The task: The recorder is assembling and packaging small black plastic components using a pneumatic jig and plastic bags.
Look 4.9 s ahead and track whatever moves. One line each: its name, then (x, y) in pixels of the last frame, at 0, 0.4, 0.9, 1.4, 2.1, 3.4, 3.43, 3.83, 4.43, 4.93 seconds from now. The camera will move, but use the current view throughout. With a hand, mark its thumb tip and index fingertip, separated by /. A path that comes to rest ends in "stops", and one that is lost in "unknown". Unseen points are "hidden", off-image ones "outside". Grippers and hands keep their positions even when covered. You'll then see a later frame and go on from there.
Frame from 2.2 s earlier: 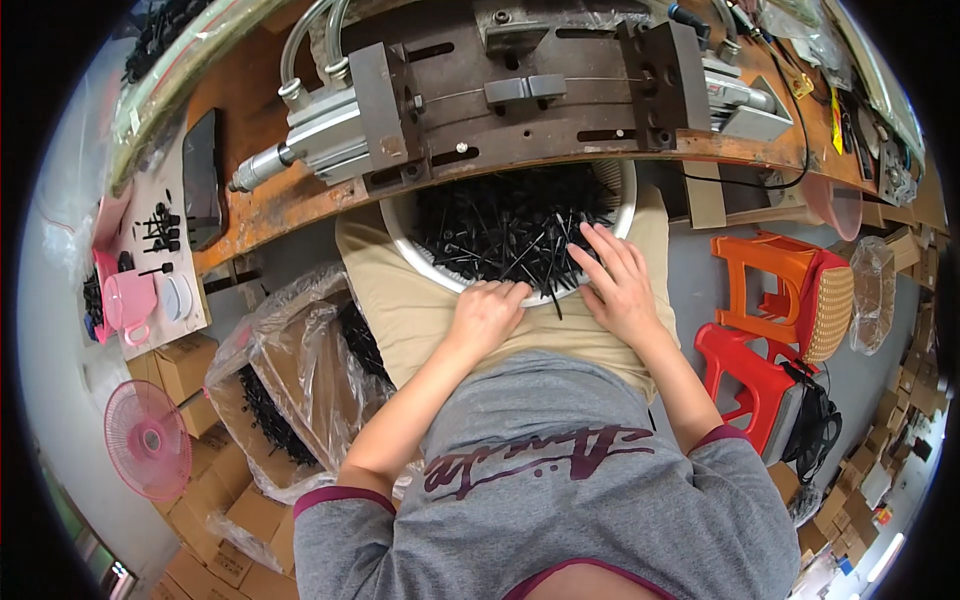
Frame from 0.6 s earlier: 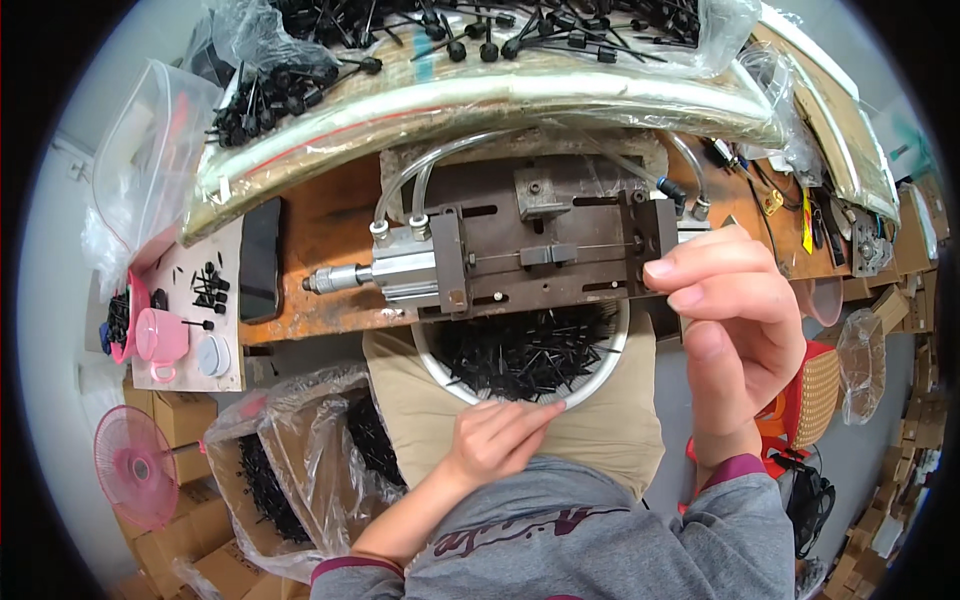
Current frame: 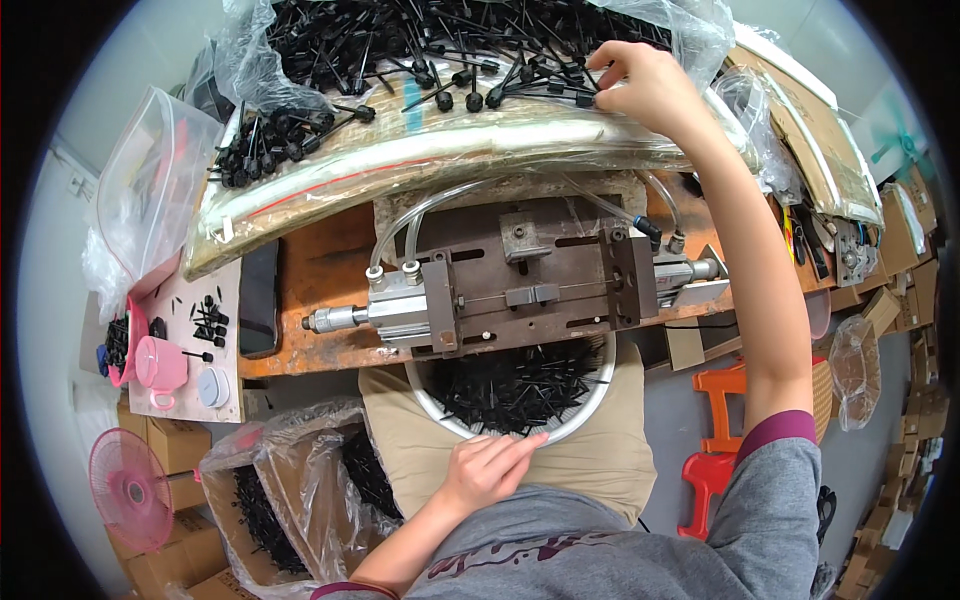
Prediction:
black plastic wand with cap: hidden hidden hidden (549, 368) (529, 292) (536, 304) (536, 304) hidden hidden hidden
black plastic wand with cap: hidden hidden (595, 84) (542, 276) (648, 292) (619, 348) (614, 365) (598, 383) (556, 401) (347, 413)
black plastic wand with cap: hidden hidden (692, 120) (634, 281) (726, 302) (682, 321) (678, 323) (657, 331) (657, 310) (290, 245)
left hand: (522, 450)/(539, 435) (516, 456)/(532, 440) (500, 416)/(484, 370) (532, 435)/(529, 389) (541, 363)/(536, 339) (578, 415)/(584, 377) (587, 432)/(598, 394) (575, 448)/(582, 418) (543, 456)/(539, 423) (364, 436)/(332, 395)
right hand: (601, 92)/(593, 66) (594, 66)/(593, 52) (638, 131)/(616, 126) (588, 301)/(570, 288) (690, 301)/(693, 282) (641, 303)/(616, 321) (635, 305)/(611, 323) (635, 311)/(592, 330) (621, 295)/(601, 301) (218, 243)/(203, 211)

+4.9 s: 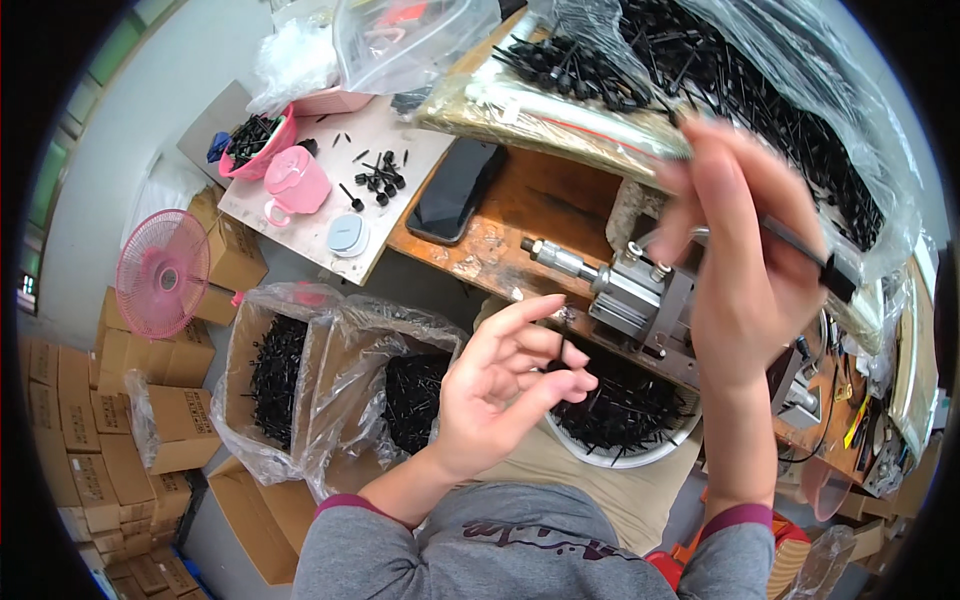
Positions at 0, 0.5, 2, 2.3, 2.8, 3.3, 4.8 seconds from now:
black plastic wand with cap: (561, 348) (425, 353) (604, 478) (609, 478) (670, 443) (667, 444) (527, 196)
black plastic wand with cap: (787, 240) (650, 67) (690, 416) (691, 418) (708, 343) (711, 337) hidden
left hand: (561, 376)/(559, 324) (479, 360)/(468, 321) (647, 475)/(660, 441) (650, 469)/(664, 442) (679, 408)/(688, 386) (684, 401)/(691, 381) (386, 77)/(374, 52)
right hand: (709, 162)/(682, 115) (607, 80)/(592, 52) (721, 386)/(708, 381) (720, 390)/(709, 387) (718, 423)/(722, 406) (717, 440)/(727, 424) (692, 442)/(688, 428)

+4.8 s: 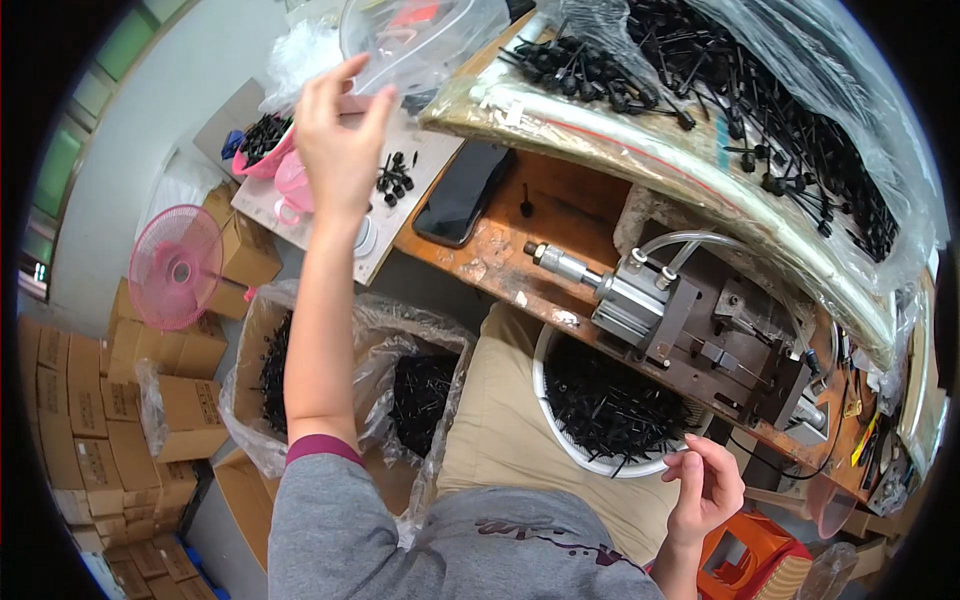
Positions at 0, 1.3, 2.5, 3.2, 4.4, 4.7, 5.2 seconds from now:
black plastic wand with cap: hidden (865, 231) (762, 438) (751, 430) (726, 347) (716, 370) hidden
black plastic wand with cap: hidden (871, 233) (757, 437) (746, 453) (739, 433) (727, 426) (718, 436)
left hand: (383, 87)/(369, 63) (690, 433)/(720, 420) (684, 407)/(697, 386) (684, 468)/(713, 446) (682, 410)/(696, 388) (676, 482)/(706, 458) (666, 481)/(690, 462)
right hand: (690, 452)/(687, 438) (862, 227)/(858, 242) (733, 442)/(742, 428) (714, 429)/(721, 448) (731, 429)/(730, 437) (718, 427)/(717, 438) (747, 411)/(731, 407)

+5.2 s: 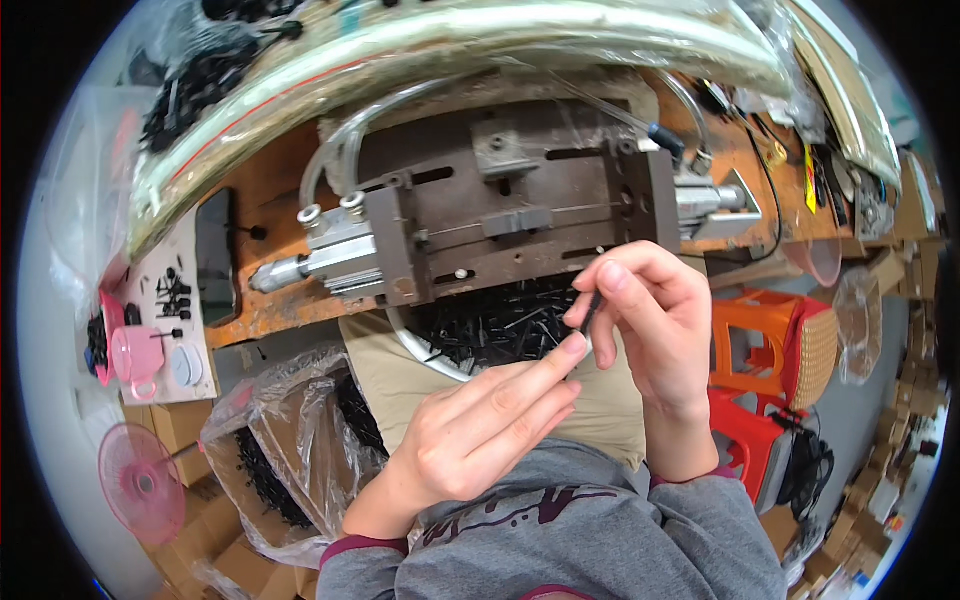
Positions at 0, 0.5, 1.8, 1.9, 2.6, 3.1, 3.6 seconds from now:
clear plastic bag: (787, 75) (787, 75) (787, 75) (787, 75) (787, 75) (787, 75) (776, 55)
black plastic wand with cap: (586, 324) (331, 406) hidden hidden hidden hidden hidden
left hand: (562, 406)/(567, 379) (375, 448)/(333, 445) (218, 319)/(192, 304) (242, 330)/(213, 309) (582, 398)/(586, 299) (418, 366)/(407, 328) (404, 384)/(399, 357)

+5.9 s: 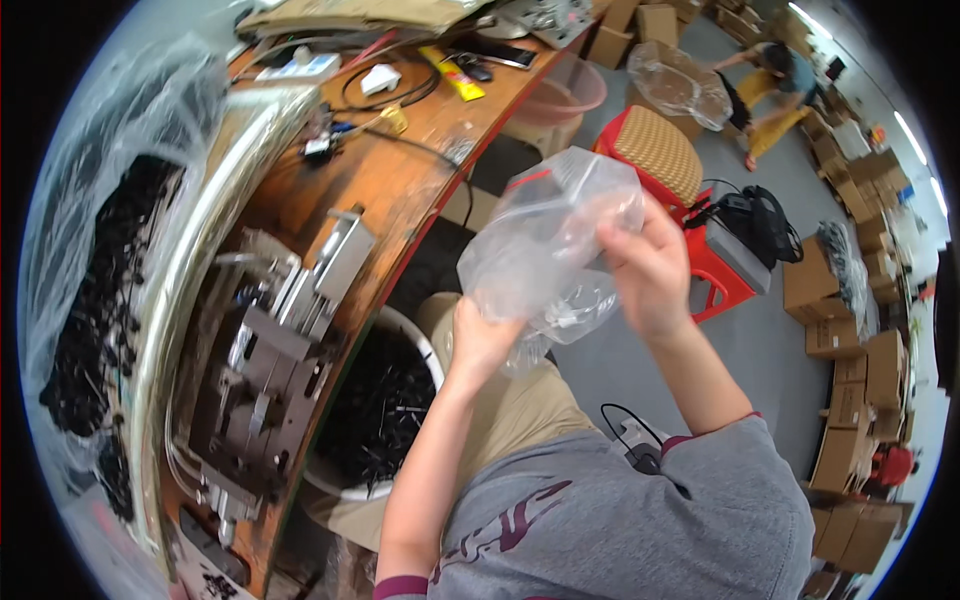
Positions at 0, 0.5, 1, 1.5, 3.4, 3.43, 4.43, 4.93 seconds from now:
clear plastic bag: (547, 255) (557, 291) (562, 296) (602, 247) (601, 236) (594, 239) (546, 312) (528, 319)
left hand: (526, 309)/(514, 280) (550, 327)/(532, 288) (514, 314)/(509, 279) (522, 314)/(519, 293) (546, 336)/(535, 329) (542, 334)/(532, 328) (485, 424)/(468, 412) (462, 370)/(459, 294)
right hand: (604, 232)/(596, 219) (577, 287)/(541, 260) (586, 296)/(586, 285) (550, 304)/(518, 290) (651, 175)/(629, 151) (654, 173)/(630, 144) (573, 221)/(586, 222) (560, 255)/(571, 236)

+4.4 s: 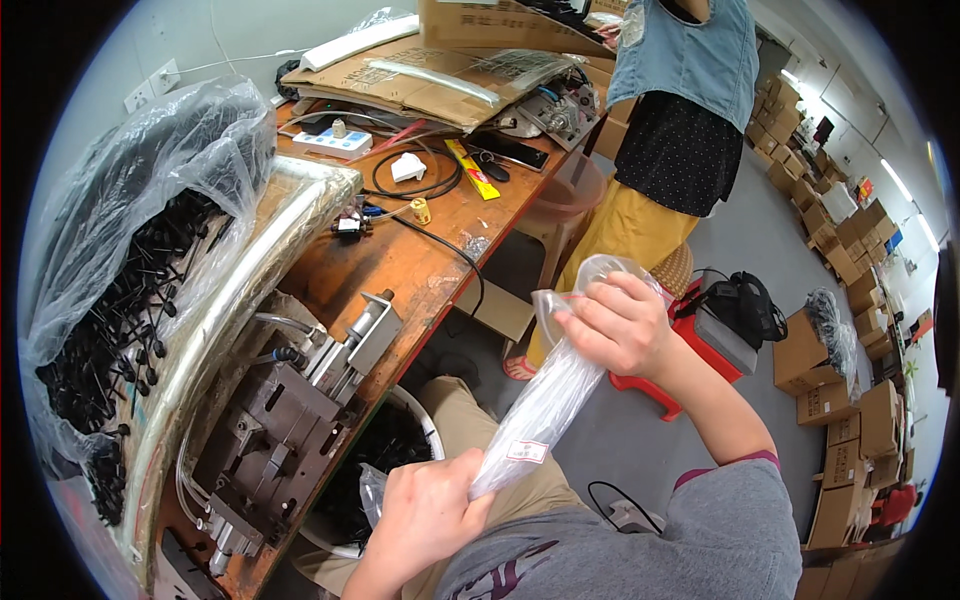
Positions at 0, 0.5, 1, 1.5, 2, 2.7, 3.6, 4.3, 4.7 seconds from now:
clear plastic bag: (543, 397) (527, 403) (551, 399) (537, 408) (541, 398) (535, 402) (501, 401) (488, 405) (483, 401)
left hand: (487, 490)/(473, 479) (468, 444)/(472, 379) (494, 463)/(492, 445) (469, 459)/(451, 456) (521, 445)/(505, 440) (498, 434)/(493, 415) (520, 419)/(522, 369) (511, 463)/(481, 347) (473, 457)/(490, 360)
right hand: (570, 321)/(581, 323) (557, 351)/(568, 334) (604, 317)/(610, 327) (602, 357)/(605, 332) (542, 352)/(529, 348) (547, 375)/(575, 374) (519, 404)/(503, 357) (510, 456)/(491, 391) (487, 447)/(485, 401)

